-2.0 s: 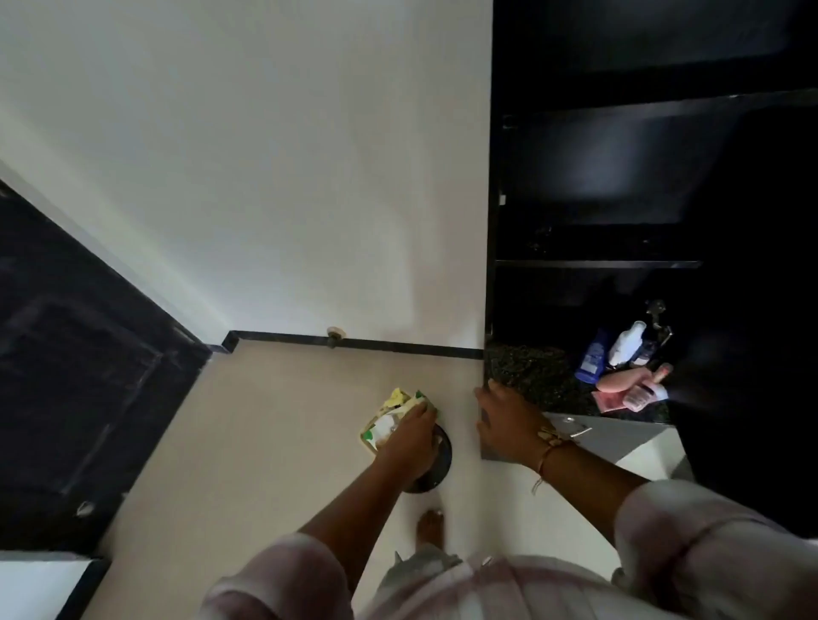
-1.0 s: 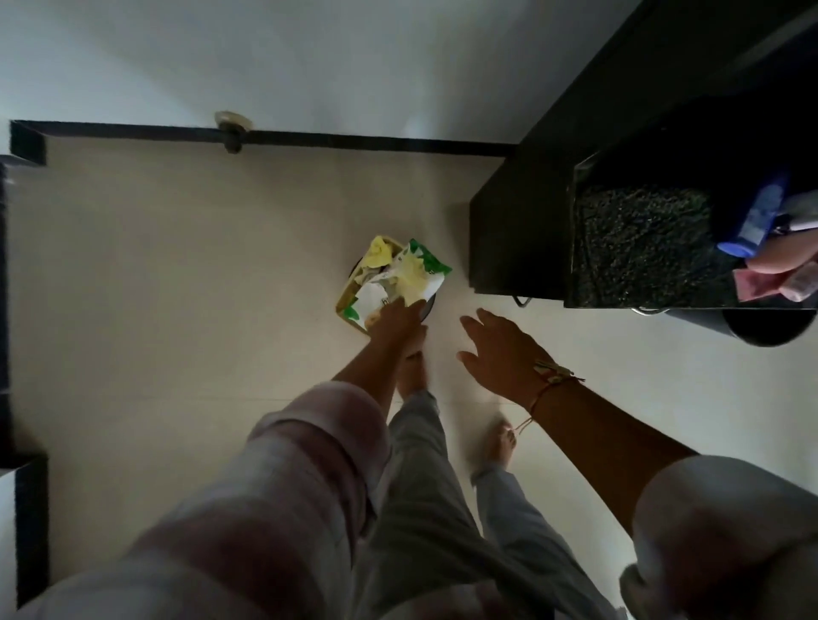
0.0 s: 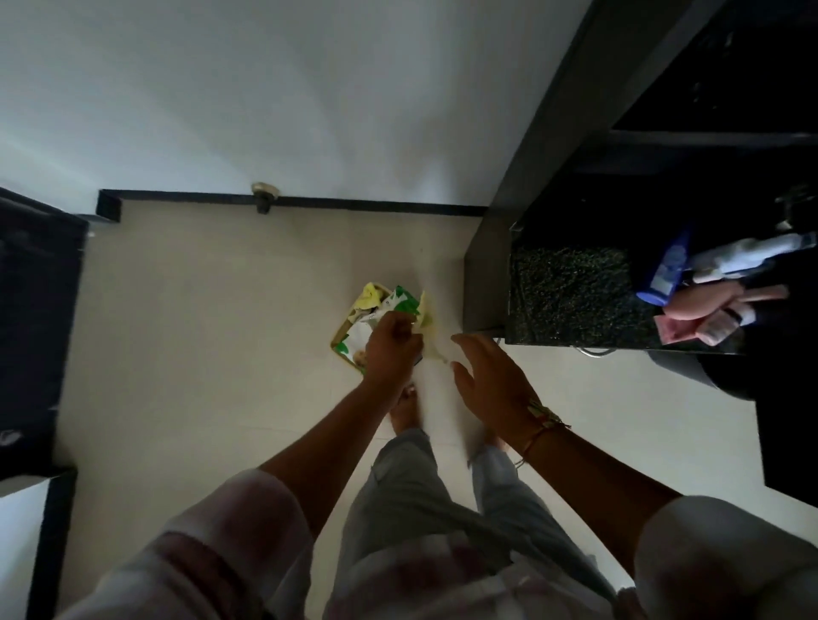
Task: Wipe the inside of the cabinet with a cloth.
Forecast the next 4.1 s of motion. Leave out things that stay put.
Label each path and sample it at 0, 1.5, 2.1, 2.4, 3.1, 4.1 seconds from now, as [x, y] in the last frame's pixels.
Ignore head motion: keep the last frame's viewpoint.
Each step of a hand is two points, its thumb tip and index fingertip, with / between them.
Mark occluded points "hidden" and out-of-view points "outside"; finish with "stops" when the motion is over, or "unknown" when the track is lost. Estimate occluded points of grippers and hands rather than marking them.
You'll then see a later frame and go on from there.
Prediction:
pale yellow wipe: [426, 325] [602, 367] [632, 321] [606, 325] [558, 323] [617, 319]
left hand: [415, 341]/[415, 323] [568, 353]/[581, 340] [541, 371]/[548, 314] [538, 369]/[549, 316] stops
right hand: [455, 364]/[455, 337] [632, 373]/[633, 364] [640, 363]/[629, 340] [620, 364]/[606, 344] [573, 357]/[563, 337] [638, 348]/[622, 327]

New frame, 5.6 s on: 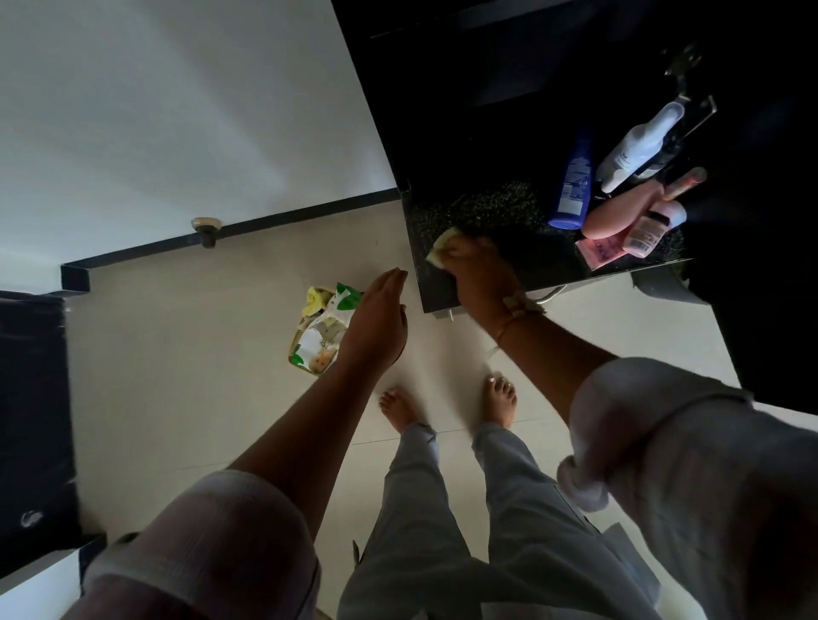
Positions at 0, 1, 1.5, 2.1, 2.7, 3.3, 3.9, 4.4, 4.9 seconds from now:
pale yellow wipe: [445, 248] [532, 187] [528, 234] [514, 253] [502, 165] [464, 239] [423, 281] [414, 206] [495, 247]
left hand: [401, 300]/[401, 263] [448, 305]/[456, 260] [449, 306]/[458, 260] [444, 305]/[460, 259] [431, 299]/[440, 256] [423, 295]/[438, 254] [396, 290]/[396, 254] [395, 289]/[394, 252] [408, 291]/[410, 254]
right hand: [435, 273]/[434, 263] [514, 219]/[525, 188] [518, 270]/[526, 237] [518, 279]/[510, 263] [502, 186]/[501, 175] [479, 262]/[466, 249] [430, 297]/[421, 289] [425, 211]/[420, 198] [506, 268]/[491, 248]

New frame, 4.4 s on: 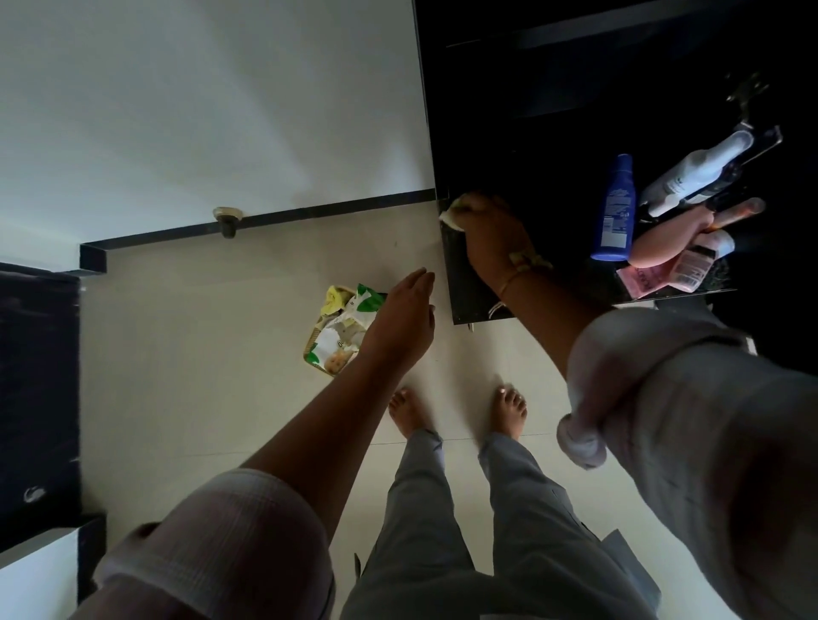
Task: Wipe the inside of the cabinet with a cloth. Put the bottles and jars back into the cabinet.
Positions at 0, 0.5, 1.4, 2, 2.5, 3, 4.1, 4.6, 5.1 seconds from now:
pale yellow wipe: [452, 216] [531, 264] [459, 299] [397, 355] [356, 332] [354, 332] hidden hidden hidden
small pink jar with dark band: [691, 267] [691, 267] [691, 267] [691, 267] [691, 267] [691, 267] [691, 267] [701, 257] [723, 249]
left hand: [428, 300]/[429, 262] [442, 303]/[445, 265] [447, 309]/[476, 271] [387, 370]/[388, 360] [342, 351]/[343, 336] [339, 350]/[337, 340] [587, 238]/[584, 238] [630, 227]/[580, 213] [637, 230]/[591, 212]
right hand: [465, 222]/[459, 209] [542, 286]/[528, 265] [480, 321]/[467, 312] [401, 361]/[395, 345] [385, 364]/[379, 346] [367, 363]/[363, 342] [695, 275]/[666, 293] [719, 250]/[742, 262] [722, 307]/[730, 318]

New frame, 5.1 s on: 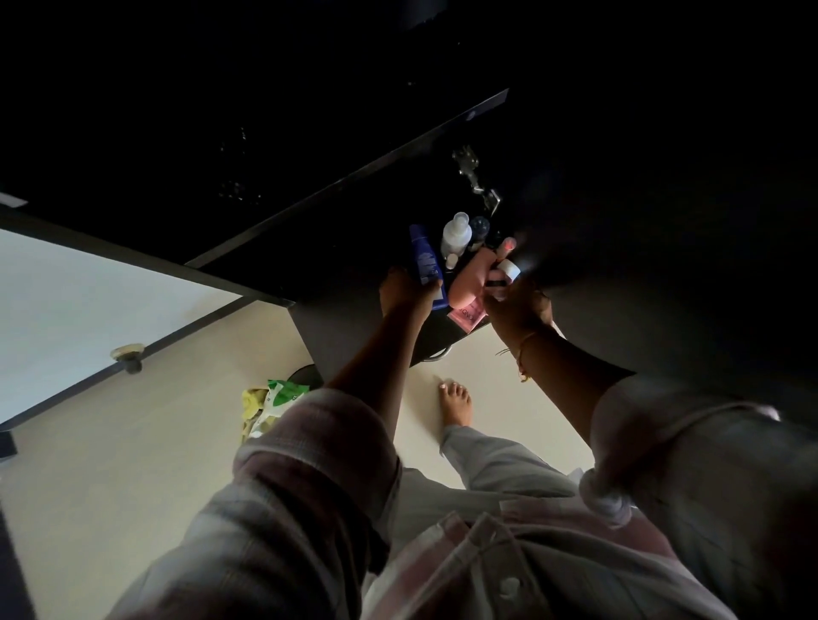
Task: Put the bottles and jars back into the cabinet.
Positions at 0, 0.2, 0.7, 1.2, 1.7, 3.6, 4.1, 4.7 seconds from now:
blue lotion bottle: [427, 266] [422, 270] [342, 304] [317, 329] [315, 328] stops
small pink jar with dark band: [496, 285] [495, 287] [423, 316] [350, 319] [355, 320] [343, 330] stops
peach bottle: [470, 280] [470, 280] [470, 280] [470, 280] [470, 280] [473, 307] [374, 365] [355, 369]
clear pink bottle with white cap: [473, 312] [473, 312] [473, 312] [473, 312] [473, 312] [496, 317] [409, 347] [388, 332]
left hand: [443, 281]/[412, 273] [437, 285]/[410, 281] [359, 313]/[346, 318] [327, 339]/[317, 339] [335, 336]/[308, 329] [484, 330]/[465, 325] [379, 378]/[374, 367] [351, 380]/[345, 373]
right hand: [497, 339]/[516, 338] [485, 293]/[495, 294] [410, 333]/[421, 332] [341, 332]/[354, 328] [354, 334]/[364, 323] [495, 308]/[489, 338] [417, 335]/[422, 349] [403, 314]/[403, 315]

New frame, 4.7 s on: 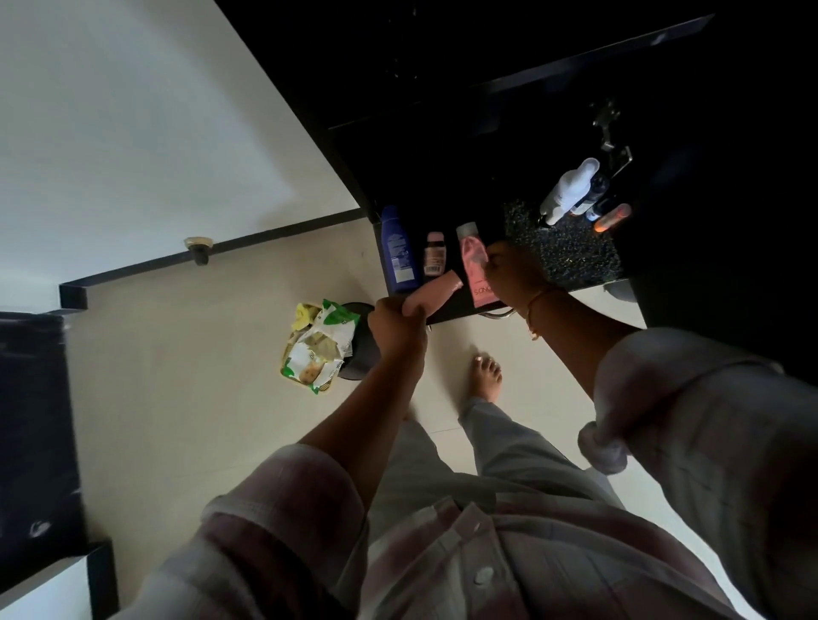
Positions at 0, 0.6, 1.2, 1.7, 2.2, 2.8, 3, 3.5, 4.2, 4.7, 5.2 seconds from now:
peach bottle: [432, 295] [431, 294] [431, 295] [452, 288] stops
clear pink bottle with white cap: [477, 266] [450, 238] [435, 235] [475, 210] stops
white bottle: [569, 189] [569, 189] [569, 189] [569, 189] [569, 189] [566, 188] [556, 188] [477, 198] [458, 198] stops
tiny bottle with white cap: [553, 217] [553, 217] [553, 217] [553, 217] [556, 216] [559, 214] [558, 212] [490, 232] [462, 234] stops
left hand: [419, 308]/[414, 302] [423, 308]/[411, 303] [427, 310]/[415, 305] [461, 285]/[440, 264] [570, 196]/[595, 134] [571, 164]/[580, 148] [545, 176]/[550, 173] [467, 178]/[475, 153] [459, 189]/[460, 161] [465, 215]/[475, 163] [554, 218]/[562, 191]
right hand: [485, 260]/[483, 262] [466, 241]/[463, 234] [459, 235]/[450, 226] [511, 260]/[510, 259] [576, 237]/[580, 227] [557, 206]/[563, 213] [555, 209]/[556, 211] [485, 239]/[486, 228] [464, 241]/[462, 225] [476, 250]/[476, 233] [572, 242]/[617, 210]

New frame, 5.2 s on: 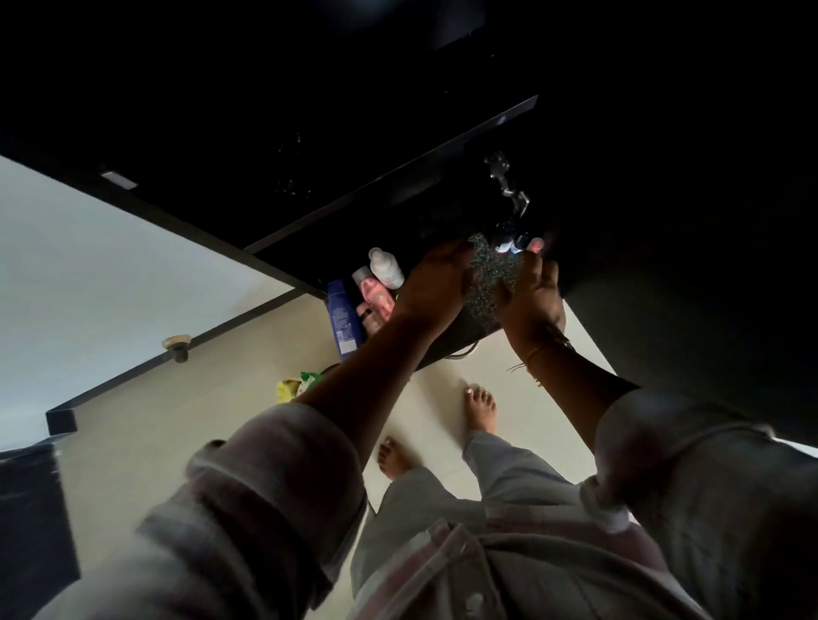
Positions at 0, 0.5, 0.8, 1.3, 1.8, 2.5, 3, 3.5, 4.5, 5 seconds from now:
dark glass bottle: [506, 235] [510, 234] [508, 230] [468, 259] [436, 282] [434, 283] [426, 285] [417, 287] stops
small orange tube with pink cap: [534, 247] [530, 252] [532, 252] [521, 270] [435, 315] [422, 317] stops
small blue bottle with black cap: [519, 244] [519, 244] [519, 244] [519, 244] [519, 244] [519, 244] [519, 244] [492, 263] [434, 303] [433, 309]
left hand: [472, 268]/[474, 242] [502, 242]/[516, 205] [506, 231]/[512, 209] [461, 257]/[474, 234] [415, 277]/[435, 260] [417, 274]/[428, 267] [451, 285]/[449, 265] [412, 328]/[409, 305] [395, 350]/[388, 325] [391, 359]/[382, 333]
right hand: [498, 282]/[530, 245] [524, 259]/[538, 232] [535, 253]/[536, 247] [526, 274]/[522, 267] [439, 320]/[431, 309] [420, 329]/[413, 307] [457, 308]/[469, 293] [520, 250]/[511, 223] [437, 306]/[433, 294] [453, 309]/[446, 291]

